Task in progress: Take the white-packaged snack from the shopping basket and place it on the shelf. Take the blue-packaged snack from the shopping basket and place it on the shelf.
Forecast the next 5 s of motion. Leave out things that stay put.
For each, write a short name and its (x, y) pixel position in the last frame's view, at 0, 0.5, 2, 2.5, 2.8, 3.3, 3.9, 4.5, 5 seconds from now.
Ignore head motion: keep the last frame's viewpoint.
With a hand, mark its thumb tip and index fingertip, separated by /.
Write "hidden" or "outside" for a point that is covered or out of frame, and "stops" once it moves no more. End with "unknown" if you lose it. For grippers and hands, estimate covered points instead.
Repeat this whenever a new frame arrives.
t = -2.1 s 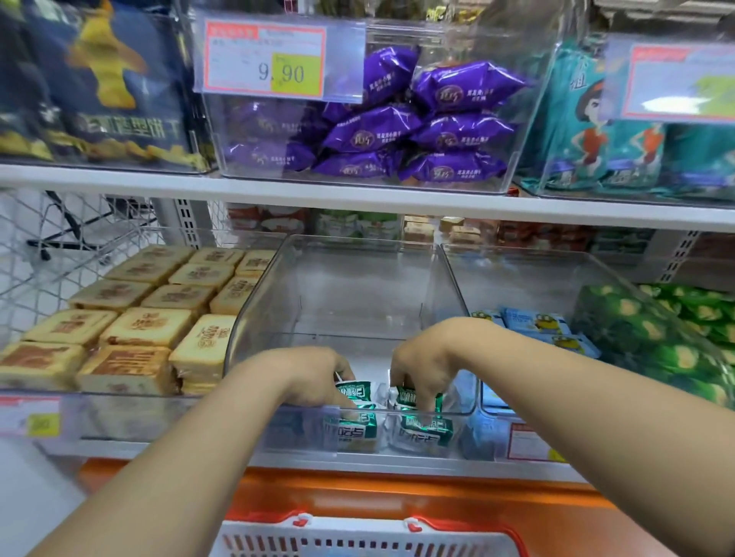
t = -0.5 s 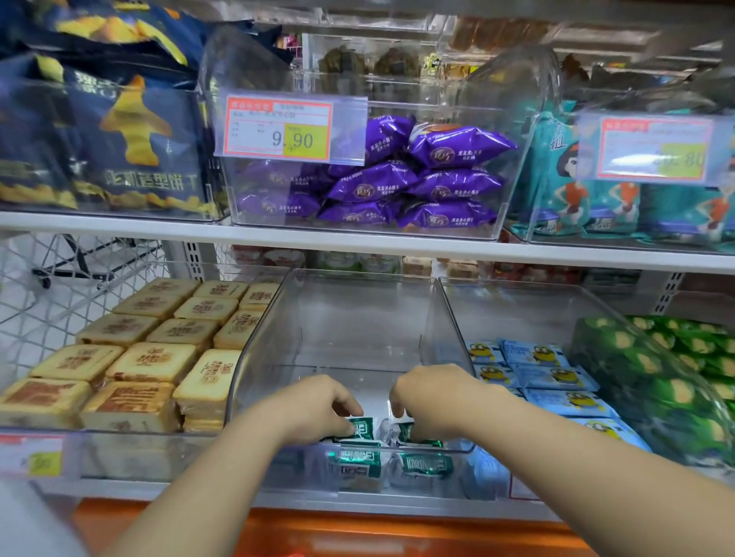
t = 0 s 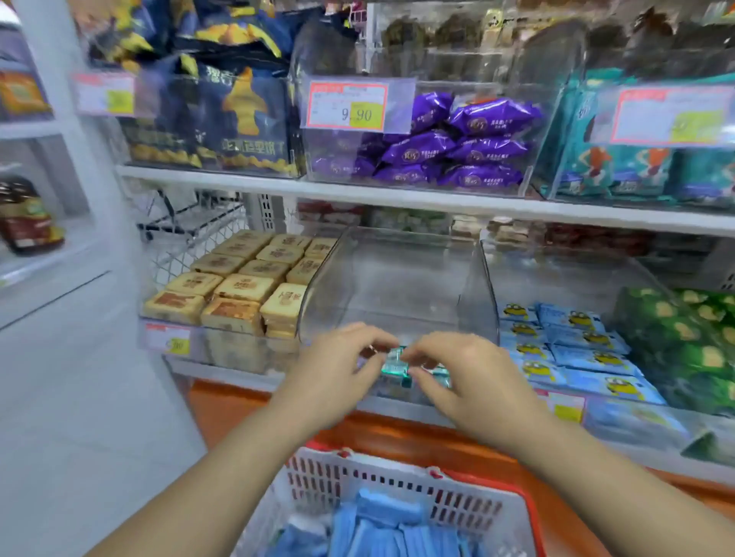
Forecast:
blue Minion snack packet: hidden hidden (580, 372) (598, 411) (596, 404) (607, 406) stops
left hand: (384, 357)/(401, 345) outside (530, 388)/(525, 340) (579, 410)/(570, 416) (575, 401)/(563, 415) (584, 398)/(564, 422) (415, 530)/(428, 520) outside outside
right hand: (408, 373)/(400, 365) outside (605, 405)/(605, 376) (649, 420)/(627, 423) (621, 413)/(640, 424) (606, 409)/(641, 437) (521, 556)/(510, 523) outside outside

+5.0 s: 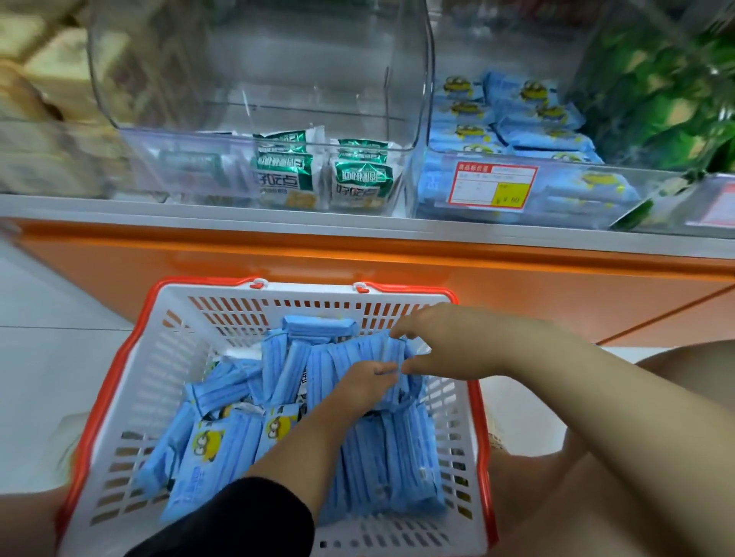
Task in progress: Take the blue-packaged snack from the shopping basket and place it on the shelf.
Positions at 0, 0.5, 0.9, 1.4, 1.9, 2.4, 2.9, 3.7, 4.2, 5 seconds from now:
blue Minion snack packet: (394, 365) (403, 283) (540, 98) (466, 102) (538, 15) (507, 33) (482, 122) (486, 160) (481, 162) (481, 131)
left hand: (395, 375)/(393, 372) (378, 293)/(374, 287) (435, 187)/(453, 165) (414, 200)/(443, 138) (474, 142)/(479, 51) (484, 47)/(477, 14) (461, 57)/(476, 19) (495, 146)/(499, 130) (464, 181)/(473, 170) (417, 208)/(438, 191)
right hand: (393, 366)/(384, 330) (414, 280)/(408, 235) (495, 138)/(495, 78) (458, 156)/(467, 91) outside (533, 78)/outside (498, 128)/(486, 85) (518, 177)/(515, 164) (522, 184)/(528, 173) (443, 189)/(447, 181)

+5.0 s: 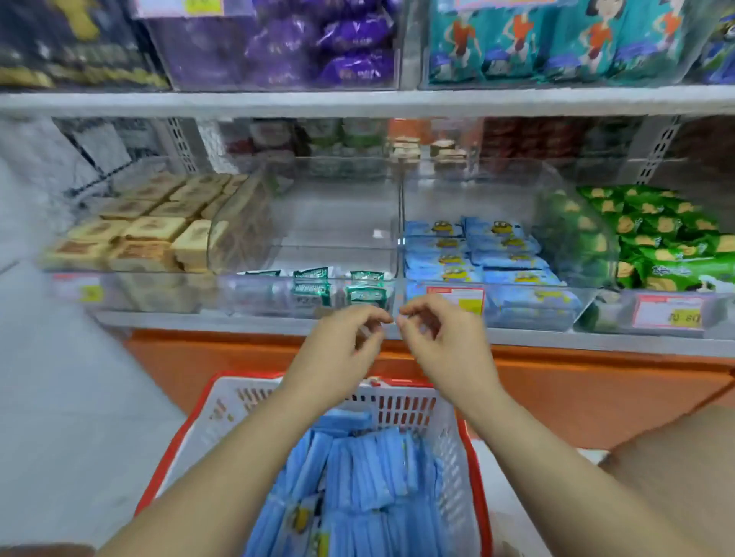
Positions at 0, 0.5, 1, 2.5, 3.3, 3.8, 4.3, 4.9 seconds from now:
blue Minion snack packet: hidden hidden hidden (372, 362) (480, 279) (478, 293) (476, 283) (509, 285)
left hand: (382, 336)/(395, 324) (315, 535)/(316, 497) outside/(312, 519) (384, 323)/(406, 346) (460, 277)/(466, 265) (464, 295)/(471, 293) (455, 288)/(449, 304) (325, 415)/(335, 405)
right hand: (398, 323)/(399, 318) (361, 524)/(358, 505) outside/(377, 552) (414, 349)/(377, 312) (522, 264)/(515, 266) (513, 294)/(487, 288) (492, 286)/(491, 289) (360, 424)/(348, 421)

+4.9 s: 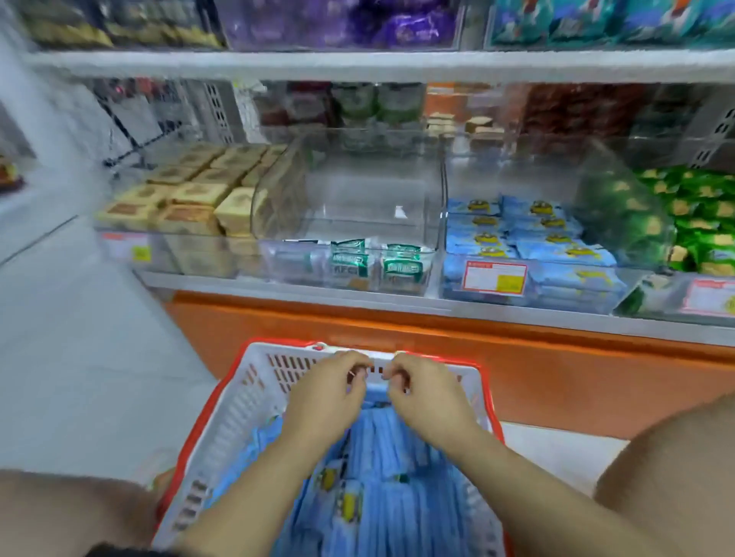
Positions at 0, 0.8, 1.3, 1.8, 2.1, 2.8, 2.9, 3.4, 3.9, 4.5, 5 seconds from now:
blue Minion snack packet: hidden (338, 489) (378, 405) (489, 232) (478, 236) (467, 244) (484, 251) (497, 266) (493, 267) (474, 255) (474, 255)
left hand: (363, 376)/(372, 367) (336, 517)/(328, 497) (370, 427)/(388, 385) (435, 260)/(450, 211) (437, 274)/(451, 266) (426, 259)/(448, 249) (453, 245)/(475, 237) (479, 270)/(487, 259) (481, 277)/(479, 254) (497, 235)/(507, 216) (353, 380)/(364, 372)
right hand: (397, 385)/(384, 383) (378, 523)/(375, 500) (386, 420)/(382, 388) (502, 265)/(497, 245) (490, 254)/(482, 239) (485, 253)/(477, 246) (506, 252)/(497, 246) (526, 272)/(510, 269) (534, 271)/(514, 272) (522, 237)/(513, 225) (415, 408)/(402, 406)

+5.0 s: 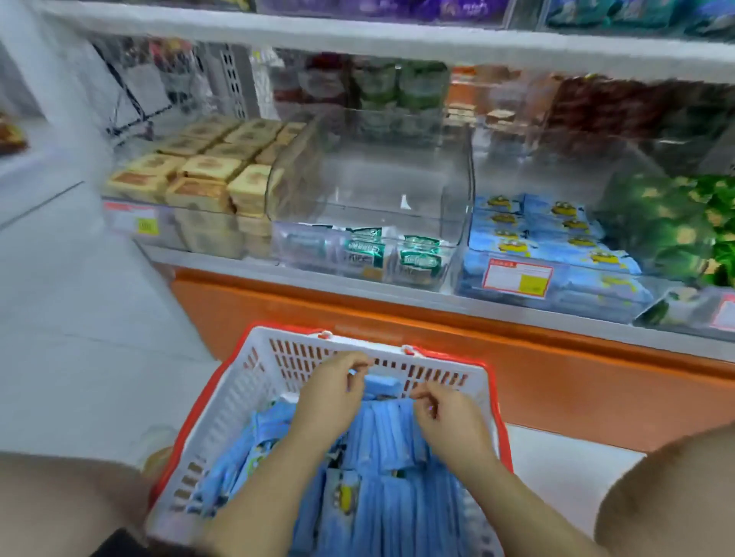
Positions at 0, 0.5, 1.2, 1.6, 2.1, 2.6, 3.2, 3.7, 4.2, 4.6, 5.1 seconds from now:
blue Minion snack packet: hidden hidden (381, 422) (412, 313) (474, 236) (515, 205) (531, 236) (536, 264) (529, 273) (541, 263) (560, 248)
left hand: (361, 373)/(372, 366) (333, 521)/(343, 487) (360, 408)/(366, 393) (421, 354)/(414, 302) (486, 250)/(475, 233) (519, 182)/(527, 192) (517, 236)/(517, 224) (525, 255)/(525, 249) (517, 264)/(515, 260) (528, 244)/(548, 231) (344, 427)/(353, 419)
right hand: (422, 406)/(409, 403) (404, 521)/(396, 504) (389, 414)/(405, 408) (415, 304)/(427, 295) (482, 244)/(471, 219) (534, 224)/(521, 169) (568, 243)/(555, 231) (561, 263)/(535, 251) (560, 275)/(533, 251) (544, 241)/(534, 224) (411, 433)/(402, 429)

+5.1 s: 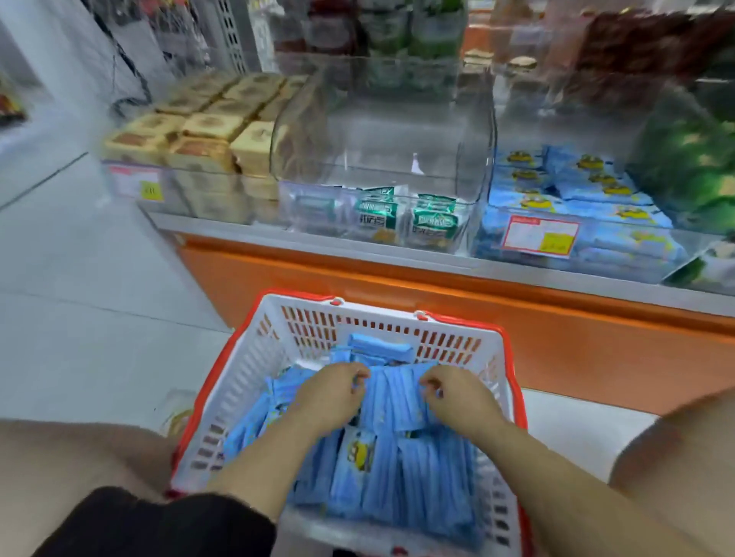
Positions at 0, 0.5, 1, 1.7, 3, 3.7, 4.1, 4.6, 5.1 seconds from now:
blue Minion snack packet: (354, 469) (354, 469) (368, 428) (494, 232) (490, 213) (516, 191) stops
left hand: (361, 385)/(370, 379) (350, 469)/(355, 436) (374, 423)/(370, 395) (481, 207)/(482, 184) (484, 172)/(501, 162) (482, 188)/(497, 167) (383, 324)/(396, 318) (353, 458)/(359, 433) (350, 470)/(353, 443)
right hand: (427, 392)/(418, 388) (419, 464)/(418, 453) (417, 412)/(405, 385) (498, 266)/(488, 219) (504, 204)/(473, 193) (531, 199)/(515, 185) (441, 340)/(426, 332) (407, 456)/(401, 432) (404, 470)/(392, 472)

